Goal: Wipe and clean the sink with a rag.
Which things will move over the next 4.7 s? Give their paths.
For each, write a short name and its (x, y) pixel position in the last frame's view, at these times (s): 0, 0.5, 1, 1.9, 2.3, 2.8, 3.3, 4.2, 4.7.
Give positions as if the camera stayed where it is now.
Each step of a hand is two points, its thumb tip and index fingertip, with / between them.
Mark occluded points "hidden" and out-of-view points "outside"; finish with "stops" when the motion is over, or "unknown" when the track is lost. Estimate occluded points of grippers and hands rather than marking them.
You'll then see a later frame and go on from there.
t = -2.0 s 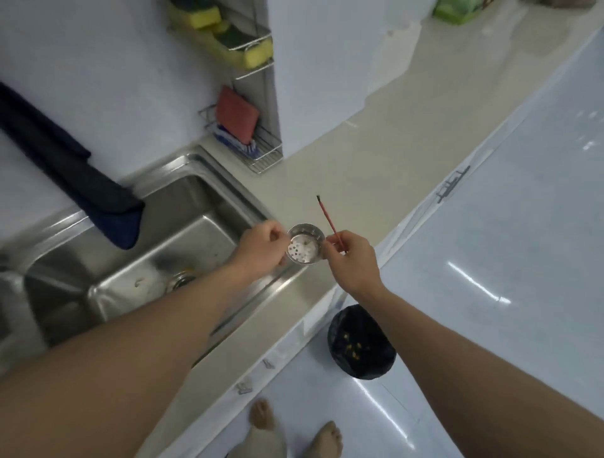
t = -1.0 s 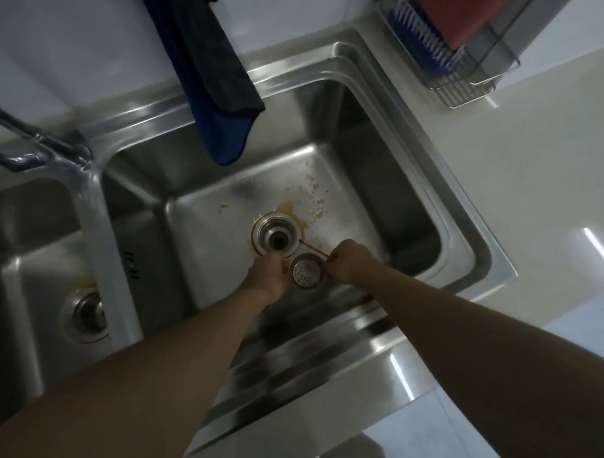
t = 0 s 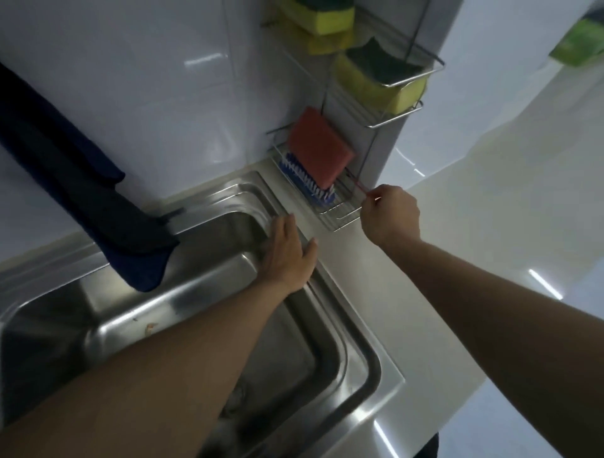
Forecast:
thin red cleaning brush: (361, 188) (347, 189) (352, 189) hidden hidden hidden hidden hidden hidden
blue and dark grey rag: (85, 194) (85, 194) (85, 194) (85, 194) (85, 194) (85, 194) (83, 175) (46, 145) (52, 180)
left hand: (315, 237)/(288, 212) (317, 228)/(288, 208) (306, 243)/(288, 214) (28, 307)/(21, 251) outside outside outside outside outside
right hand: (372, 196)/(367, 201) (362, 194)/(366, 193) (363, 188)/(368, 192) (128, 266)/(169, 208) (34, 270)/(92, 209) outside outside outside unknown

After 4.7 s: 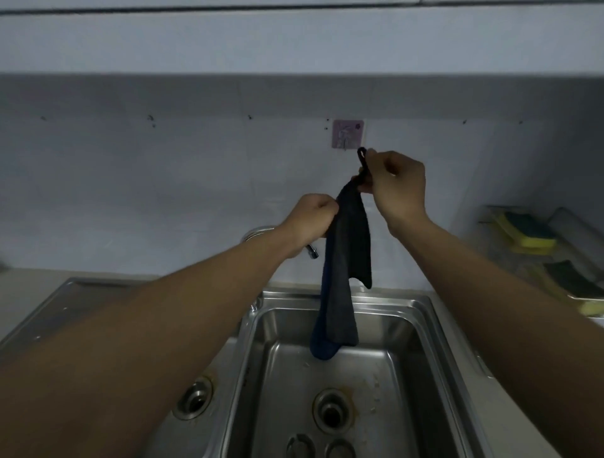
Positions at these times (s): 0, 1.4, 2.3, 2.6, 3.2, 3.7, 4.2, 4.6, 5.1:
blue and dark grey rag: (343, 264) (231, 371) (218, 375) (219, 366) (222, 357) (218, 362) (204, 357) (207, 345) (161, 321)
left hand: (332, 209)/(338, 221) (152, 323)/(147, 299) (72, 423)/(123, 320) (80, 390)/(111, 339) (123, 369)/(98, 380) (151, 350)/(151, 360) (144, 331)/(153, 324) (133, 322)/(141, 322) (73, 308)/(84, 311)
right hand: (370, 152)/(360, 171) (218, 404)/(240, 379) (207, 361)/(225, 307) (198, 379)/(225, 302) (211, 350)/(207, 347) (203, 331)/(187, 324) (134, 388)/(161, 366) (186, 338)/(173, 341) (138, 298)/(116, 295)

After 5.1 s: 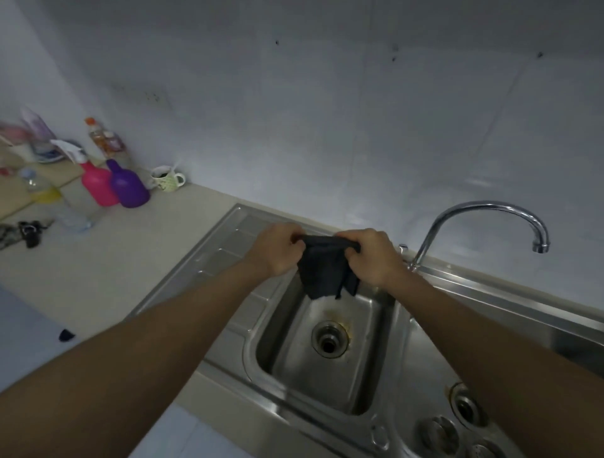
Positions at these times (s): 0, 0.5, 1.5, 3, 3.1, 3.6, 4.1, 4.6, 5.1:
blue and dark grey rag: (327, 267) (259, 304) (277, 279) (275, 378) (300, 398) (374, 369) (381, 303) (325, 241) (354, 251)
left hand: (297, 242)/(302, 247) (226, 326)/(233, 325) (240, 284)/(240, 269) (258, 314)/(262, 295) (268, 319)/(268, 299) (284, 324)/(272, 302) (290, 285)/(288, 268) stops
right hand: (354, 249)/(331, 239) (261, 336)/(258, 329) (269, 280)/(292, 274) (273, 362)/(270, 355) (293, 369)/(293, 381) (361, 360)/(376, 357) (377, 312)/(380, 306) (340, 246)/(332, 231) (356, 279)/(347, 248)

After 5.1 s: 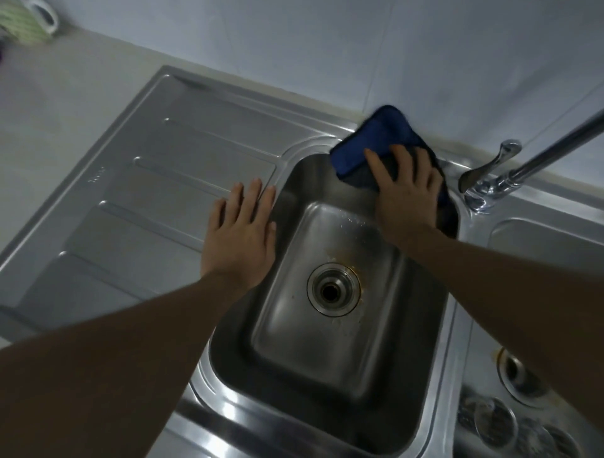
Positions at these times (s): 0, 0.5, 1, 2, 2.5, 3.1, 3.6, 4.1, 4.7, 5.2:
blue and dark grey rag: (385, 156) (403, 167) (384, 205) (380, 240) (364, 221) (305, 250) (355, 241) (333, 226) (304, 253) (376, 243)
right hand: (383, 206)/(373, 152) (402, 225)/(405, 166) (389, 219)/(375, 205) (389, 233)/(390, 216) (384, 224)/(375, 190) (312, 278)/(307, 251) (361, 265)/(361, 231) (321, 241)/(341, 214) (295, 269)/(300, 246) (366, 269)/(390, 245)

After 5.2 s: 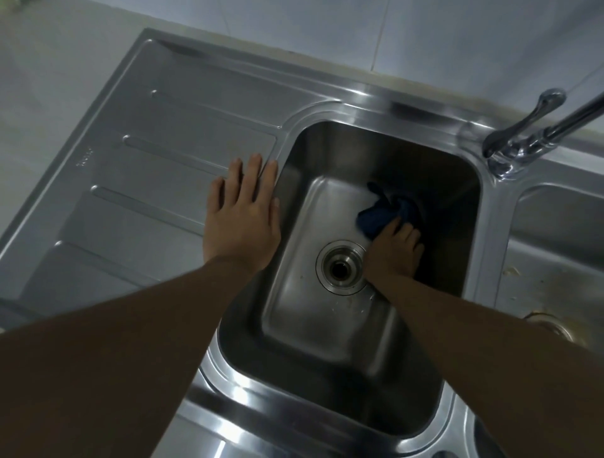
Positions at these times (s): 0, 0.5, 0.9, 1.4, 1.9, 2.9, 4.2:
blue and dark grey rag: (387, 217) (306, 255) (299, 269) (300, 302) (358, 285) (299, 175) (429, 182)
left hand: (273, 199)/(266, 161) (274, 200)/(265, 162) (271, 198)/(265, 161) (264, 205)/(261, 169) (240, 252)/(231, 214) stops
right hand: (377, 245)/(402, 218) (292, 276)/(295, 254) (297, 291)/(292, 266) (304, 323)/(294, 287) (356, 313)/(375, 283) (300, 163)/(317, 152) (407, 211)/(404, 198)

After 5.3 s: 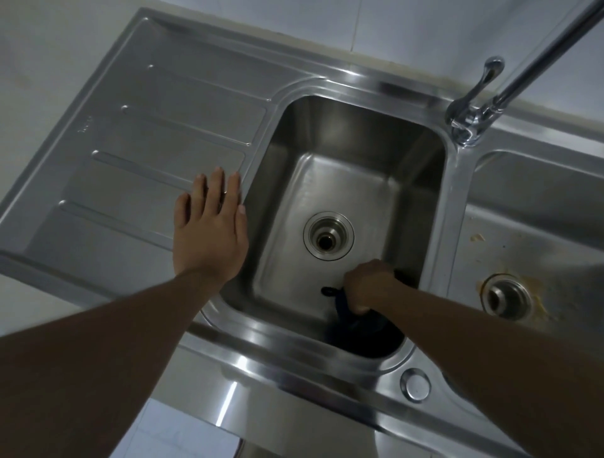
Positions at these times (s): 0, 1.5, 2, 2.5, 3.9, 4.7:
blue and dark grey rag: (366, 319) (257, 292) (266, 236) (277, 170) (294, 237) (321, 246)
left hand: (238, 207)/(229, 175) (226, 184)/(230, 167) (227, 183)/(230, 158) stops
right hand: (358, 302)/(359, 294) (248, 272)/(241, 273) (265, 213)/(273, 202) (277, 155)/(295, 138) (292, 258)/(274, 235) (326, 274)/(303, 239)

